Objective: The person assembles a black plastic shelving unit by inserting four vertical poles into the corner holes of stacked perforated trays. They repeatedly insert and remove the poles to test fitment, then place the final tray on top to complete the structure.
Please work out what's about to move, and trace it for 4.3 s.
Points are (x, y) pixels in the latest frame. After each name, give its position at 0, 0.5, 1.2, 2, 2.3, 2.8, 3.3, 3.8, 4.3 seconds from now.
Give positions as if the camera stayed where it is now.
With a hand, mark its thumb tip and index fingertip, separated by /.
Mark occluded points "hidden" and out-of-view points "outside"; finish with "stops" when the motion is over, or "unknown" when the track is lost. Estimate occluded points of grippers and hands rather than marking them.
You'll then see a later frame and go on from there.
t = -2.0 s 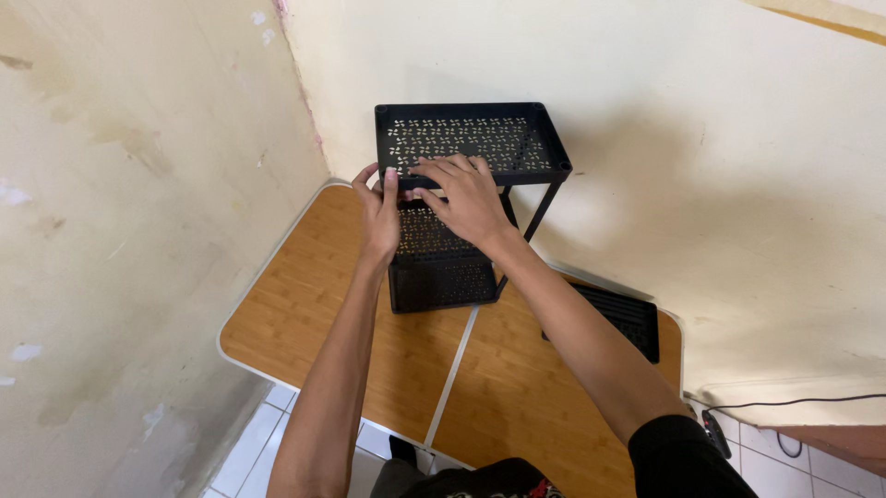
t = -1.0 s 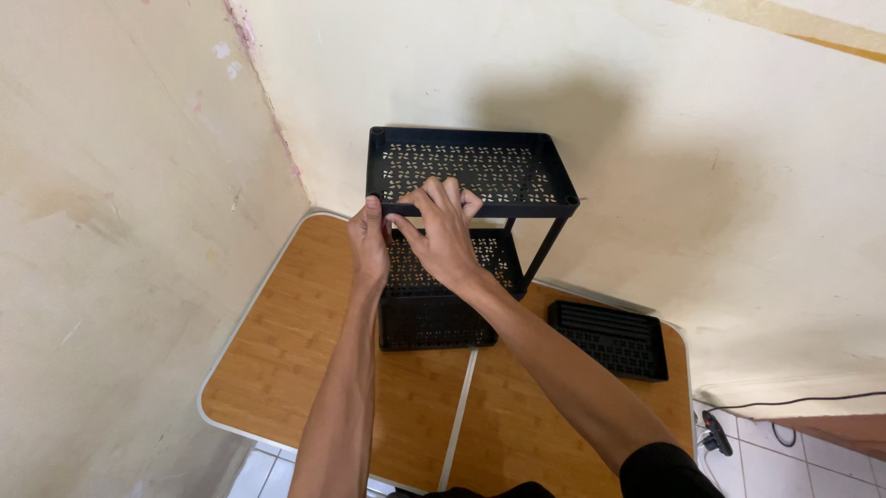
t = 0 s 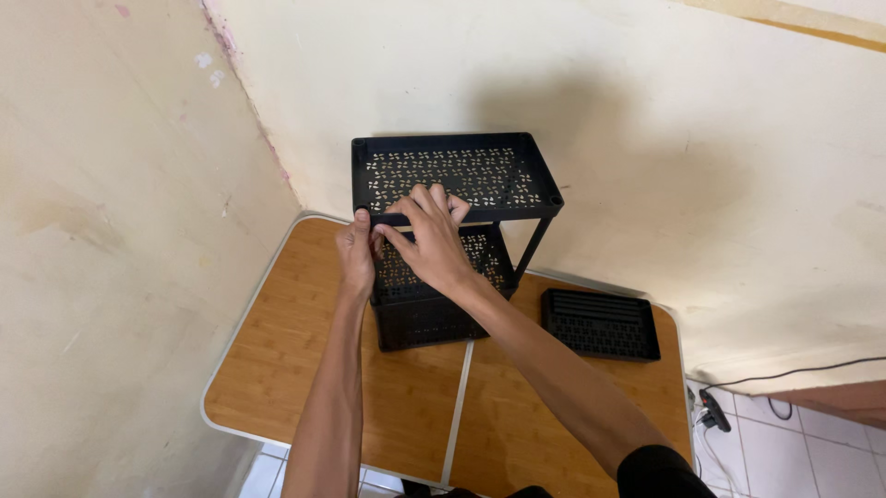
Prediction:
black three-tier plastic shelving unit: (448, 232) (455, 235) (464, 263) (442, 243) (442, 241) (439, 237) (444, 243) stops
left hand: (358, 212)/(371, 245) (364, 215)/(370, 255) (349, 231)/(352, 212) (339, 165)/(369, 175) (340, 161)/(373, 181) (333, 176)/(362, 178) (338, 184)/(352, 178) stops
right hand: (376, 231)/(390, 217) (381, 237)/(397, 224) (401, 267)/(416, 271) (364, 184)/(377, 154) (351, 172)/(378, 170) (336, 171)/(381, 187) (333, 181)/(385, 200) (331, 183)/(383, 197) (331, 174)/(386, 200)

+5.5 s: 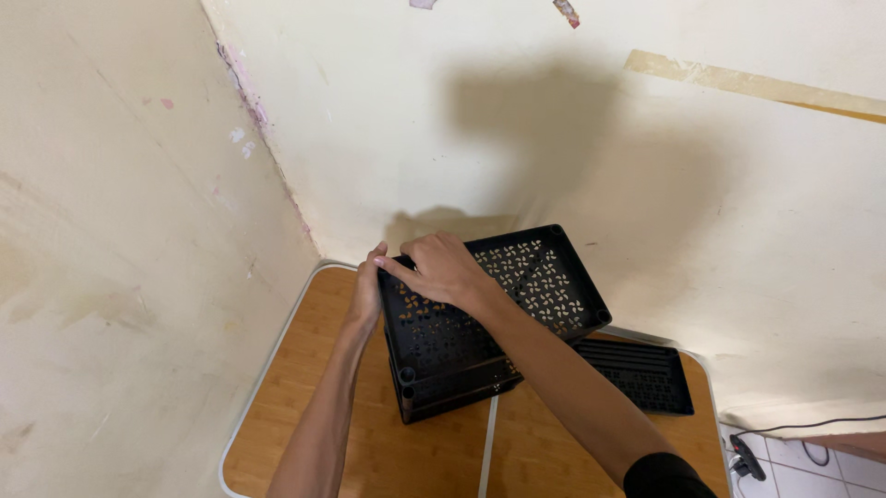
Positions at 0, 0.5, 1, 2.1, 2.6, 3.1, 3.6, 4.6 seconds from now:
black three-tier plastic shelving unit: (480, 315) (481, 318) (483, 320) (484, 320) (482, 319) (484, 330) (507, 347) (510, 346)
left hand: (371, 249)/(384, 244) (374, 255)/(386, 252) (387, 256)/(405, 276) (386, 253)/(379, 289) (374, 255)/(377, 253) (386, 304)/(386, 255) (453, 336)/(427, 306) (420, 303)/(394, 276)
right hand: (376, 263)/(423, 272) (374, 272)/(425, 280) (377, 281)/(410, 274) (398, 263)/(423, 273) (392, 279)/(401, 252) (477, 281)/(465, 240) (571, 288)/(569, 249) (597, 318)/(589, 273)

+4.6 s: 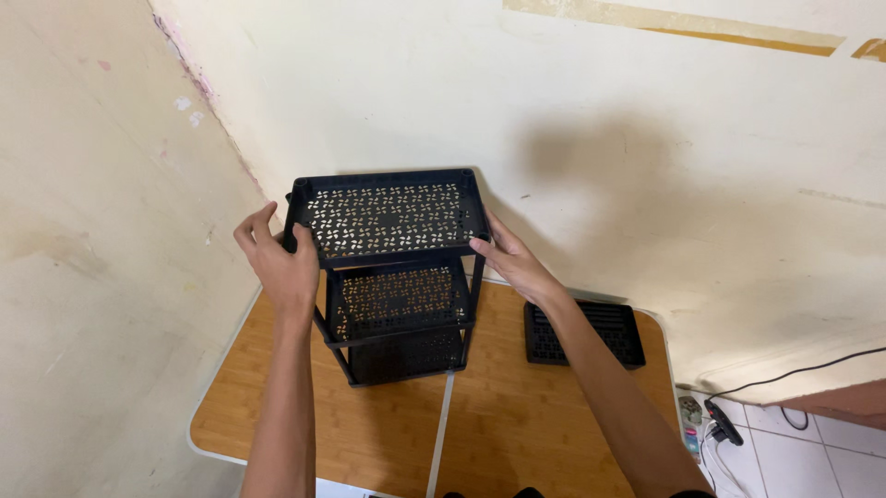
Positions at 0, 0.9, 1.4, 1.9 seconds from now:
black three-tier plastic shelving unit: (395, 268) (368, 270) (367, 272) (392, 298)
left hand: (297, 224)/(274, 201) (246, 249)/(252, 235) (241, 245)/(251, 231) (289, 233)/(298, 224)
right hand: (476, 241)/(482, 207) (439, 229)/(419, 235) (471, 206)/(448, 210) (472, 210)/(458, 241)

